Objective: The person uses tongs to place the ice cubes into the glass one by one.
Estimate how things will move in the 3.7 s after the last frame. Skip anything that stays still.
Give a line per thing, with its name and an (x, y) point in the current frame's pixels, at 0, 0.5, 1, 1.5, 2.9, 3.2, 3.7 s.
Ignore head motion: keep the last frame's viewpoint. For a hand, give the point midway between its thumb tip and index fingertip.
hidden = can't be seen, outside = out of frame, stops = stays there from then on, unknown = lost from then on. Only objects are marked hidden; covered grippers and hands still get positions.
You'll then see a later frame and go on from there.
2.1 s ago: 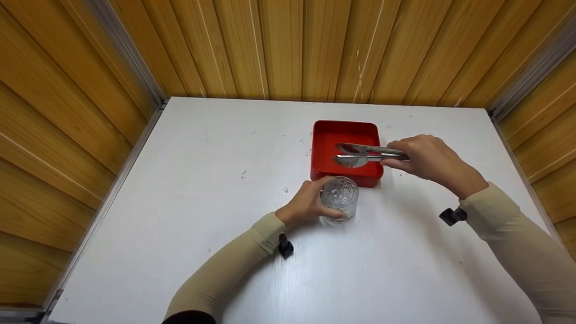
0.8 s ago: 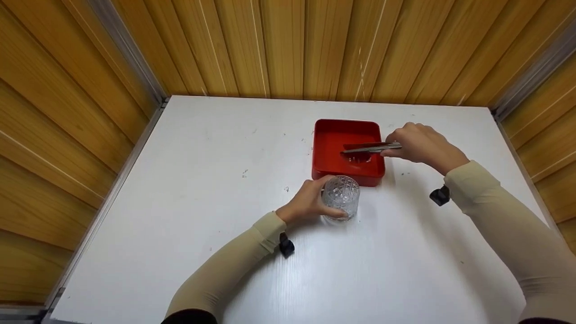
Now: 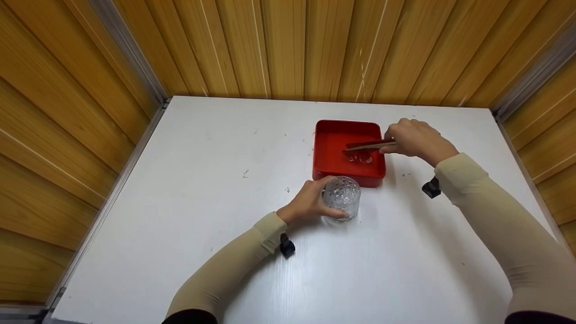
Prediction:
right hand: (390, 155) (389, 155) (390, 156) (389, 156) (395, 157) (398, 157) (401, 165)

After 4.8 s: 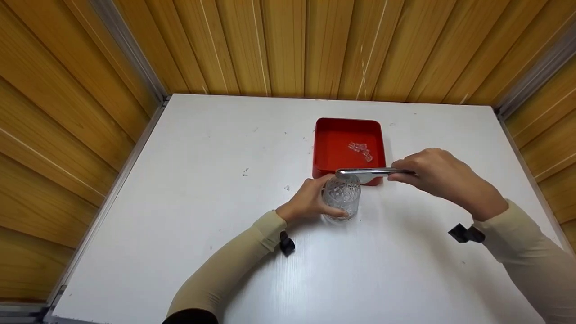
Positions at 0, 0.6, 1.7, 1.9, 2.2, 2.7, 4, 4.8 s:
metal tongs: (375, 172) (371, 177) (370, 174) (370, 172) (371, 171) (371, 164) (368, 136) (367, 131)
right hand: (396, 184) (390, 188) (387, 185) (387, 183) (387, 182) (389, 175) (385, 147) (383, 140)

